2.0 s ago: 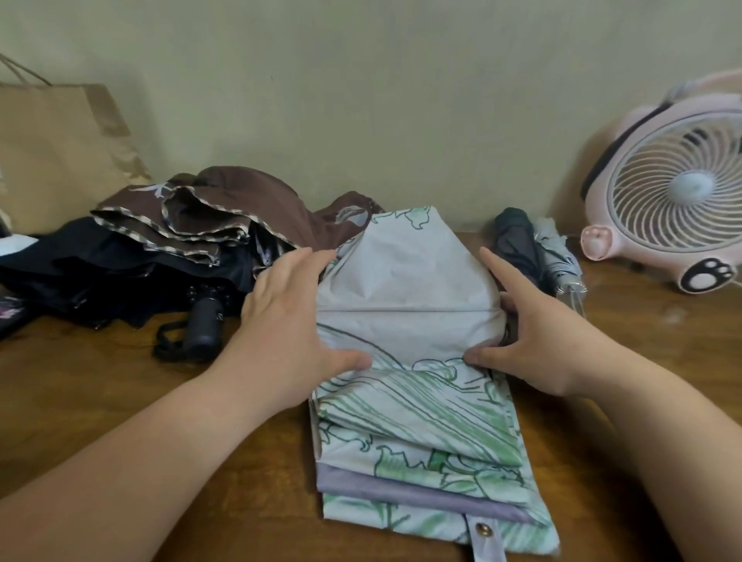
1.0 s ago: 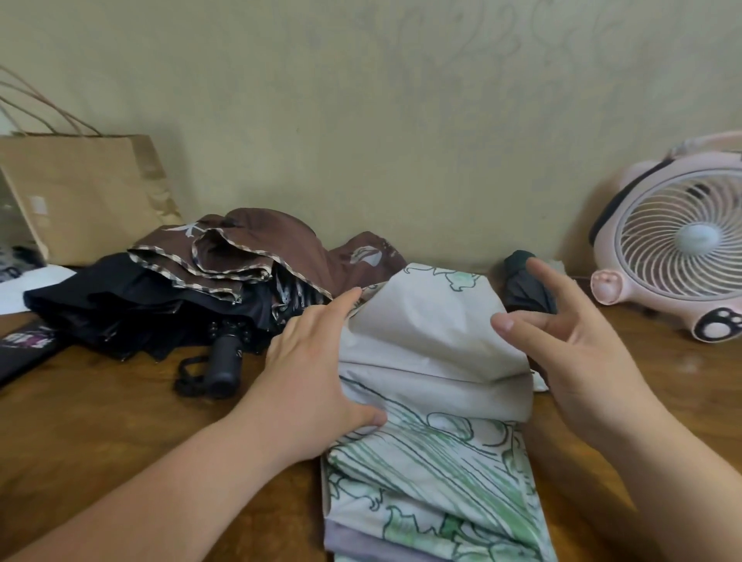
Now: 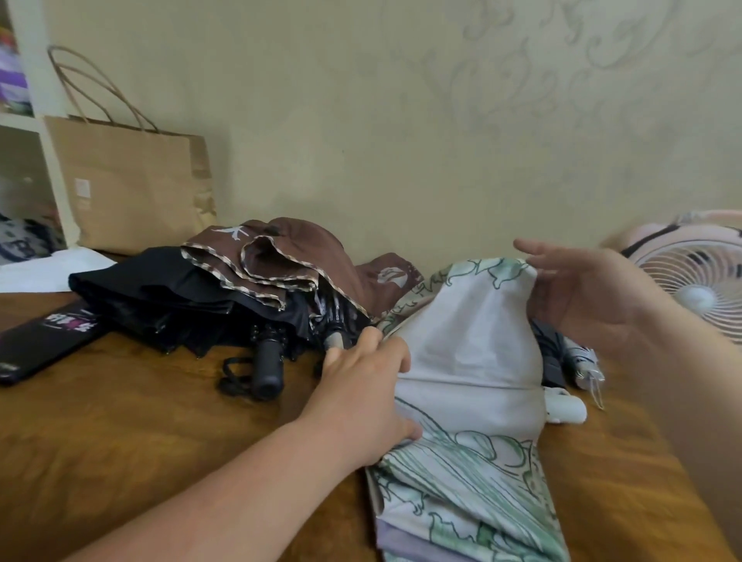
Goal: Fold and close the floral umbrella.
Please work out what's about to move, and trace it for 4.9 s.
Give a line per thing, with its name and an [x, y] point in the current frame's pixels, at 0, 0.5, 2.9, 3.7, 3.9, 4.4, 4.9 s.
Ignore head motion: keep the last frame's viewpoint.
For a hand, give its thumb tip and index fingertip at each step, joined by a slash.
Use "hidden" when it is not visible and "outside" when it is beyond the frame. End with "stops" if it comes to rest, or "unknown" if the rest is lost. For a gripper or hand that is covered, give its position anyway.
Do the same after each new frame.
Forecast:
white and green floral umbrella: [466, 415] [467, 423] [490, 466] [488, 471] [484, 472] [488, 468] [500, 473]
left hand: [429, 426]/[408, 366] [430, 418]/[396, 364] [423, 384]/[429, 357] [435, 380]/[434, 342] [438, 373]/[440, 327] [426, 349]/[416, 312] [452, 356]/[458, 337]
right hand: [526, 268]/[506, 248] [501, 420]/[494, 371] outside/[522, 426] [572, 434]/[602, 439] [571, 436]/[596, 440] [579, 422]/[617, 431] [589, 420]/[605, 346]

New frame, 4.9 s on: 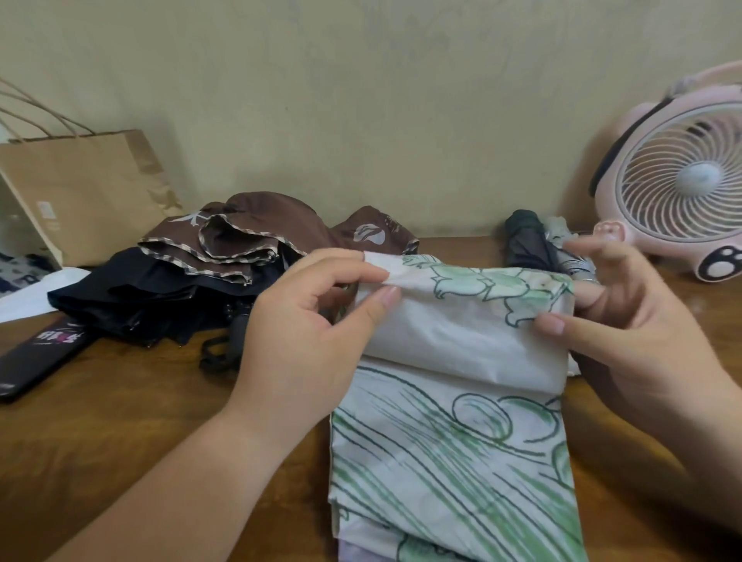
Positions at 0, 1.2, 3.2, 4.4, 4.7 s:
left hand: [391, 289]/[388, 267] [371, 274]/[351, 269] [389, 373]/[391, 369] [380, 414]/[364, 406] [389, 319]/[400, 334]
right hand: [535, 324]/[559, 244] [436, 437]/[418, 366] [515, 357]/[498, 297] [521, 364]/[517, 339] [523, 366]/[519, 345]

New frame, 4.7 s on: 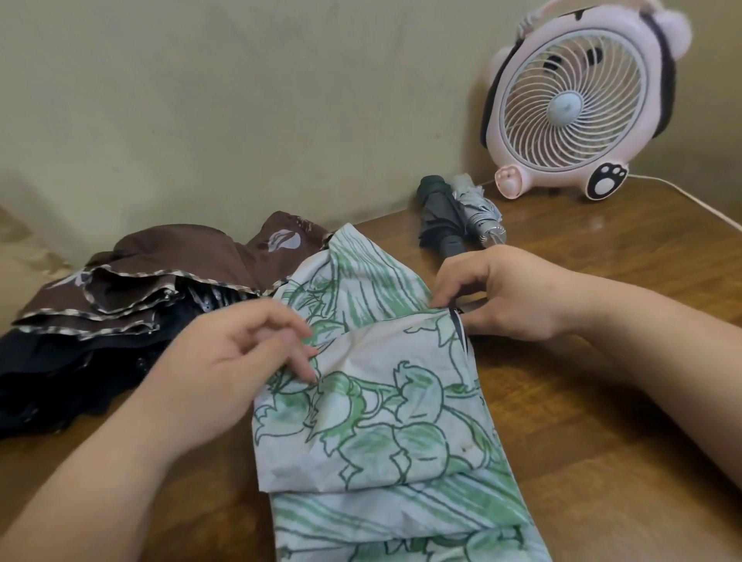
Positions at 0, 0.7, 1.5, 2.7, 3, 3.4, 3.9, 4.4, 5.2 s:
white and green floral umbrella: [373, 388] [379, 391] [380, 397] [381, 398] [379, 404] [374, 398] [350, 393] [347, 400] [364, 414]
left hand: [293, 328]/[307, 339] [460, 400]/[463, 347] [394, 383]/[372, 310] [371, 393]/[347, 313] [424, 435]/[345, 306] [405, 450]/[348, 319] [294, 434]/[272, 356] [329, 523]/[276, 477] [299, 460]/[298, 466]
right hand: [442, 330]/[432, 312] [446, 322]/[430, 306] [433, 331]/[426, 312] [435, 365]/[407, 310] [385, 372]/[380, 291] [352, 400]/[354, 314] [351, 437]/[355, 321] [353, 439]/[358, 324] [348, 441]/[343, 315]

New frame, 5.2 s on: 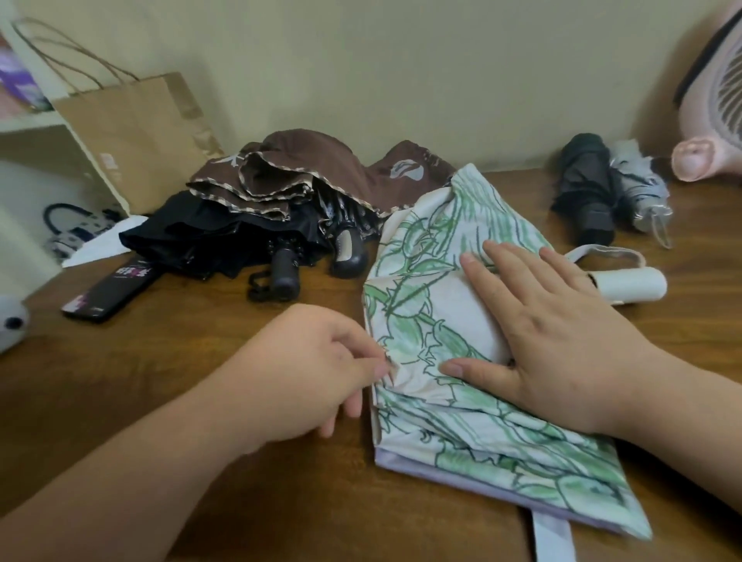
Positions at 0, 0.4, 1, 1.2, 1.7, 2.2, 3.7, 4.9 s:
white and green floral umbrella: [470, 342] [486, 342] [491, 345] [487, 345] [498, 339] [494, 340] [480, 331] [482, 322]
left hand: [399, 359]/[396, 364] [417, 371]/[399, 407] [404, 404]/[385, 430] [408, 402]/[383, 419] [501, 438]/[488, 273] [490, 473]/[501, 291] [475, 338]/[496, 317] [456, 313]/[464, 245]
right hand: [451, 359]/[467, 248] [454, 358]/[468, 244] [464, 382]/[467, 249] [471, 406]/[467, 248] [487, 410]/[481, 242] [606, 495]/[583, 439] [480, 297]/[491, 253] [463, 131]/[465, 118]

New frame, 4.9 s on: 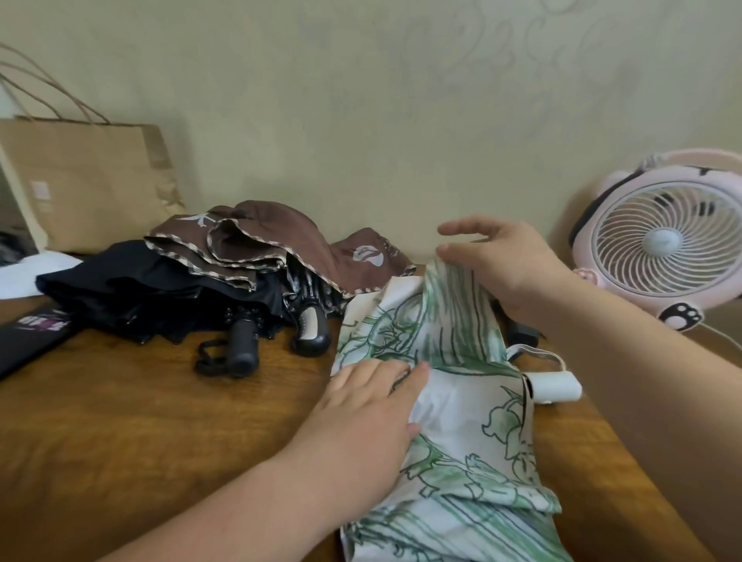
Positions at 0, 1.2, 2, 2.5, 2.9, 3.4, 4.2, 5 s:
white and green floral umbrella: [443, 417] [450, 438] [453, 422] [449, 436] [441, 444] [442, 448] stops
left hand: [420, 407]/[430, 342] [445, 386]/[441, 386] [426, 390]/[426, 407] [399, 381]/[413, 368] [366, 319]/[400, 334] [375, 420]/[407, 382] [370, 392]/[376, 364] [386, 449]/[398, 428]
right hand: [435, 246]/[436, 235] [507, 428]/[499, 415] [548, 464]/[513, 387] [512, 453]/[503, 420] [519, 471]/[499, 416] [532, 463]/[505, 422] [507, 444]/[501, 438] [521, 442]/[509, 435]

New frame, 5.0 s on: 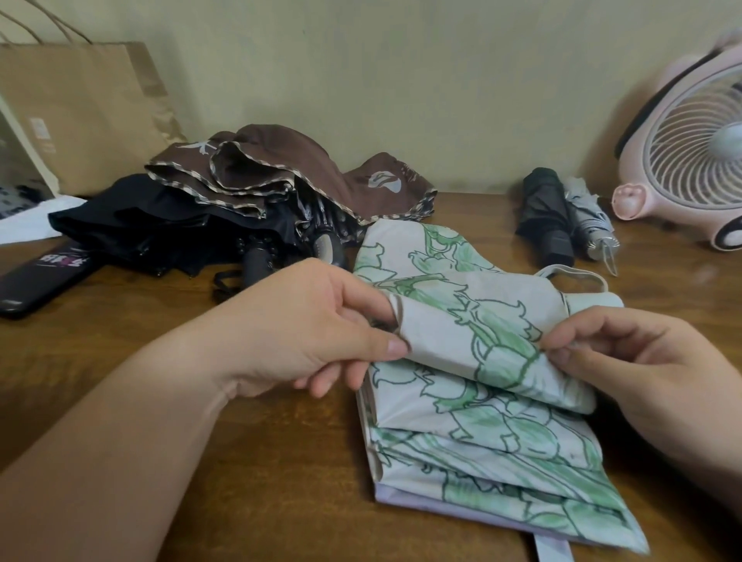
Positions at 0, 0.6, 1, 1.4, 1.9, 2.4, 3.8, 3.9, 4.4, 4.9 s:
left hand: [407, 360]/[420, 340] [404, 343]/[394, 359] [410, 344]/[400, 377] [393, 384]/[392, 388] [390, 357]/[372, 379] [395, 391]/[383, 398] [482, 424]/[504, 367] [492, 435]/[520, 356] [500, 444]/[522, 372] [481, 479]/[524, 362]
right hand: [555, 354]/[541, 348] [555, 360]/[550, 360] [553, 354]/[547, 358] [558, 356]/[546, 337] [550, 404]/[533, 376] [574, 401]/[553, 378] [584, 493]/[583, 436] [594, 485]/[593, 419] [593, 493]/[597, 436] [594, 469]/[585, 474]

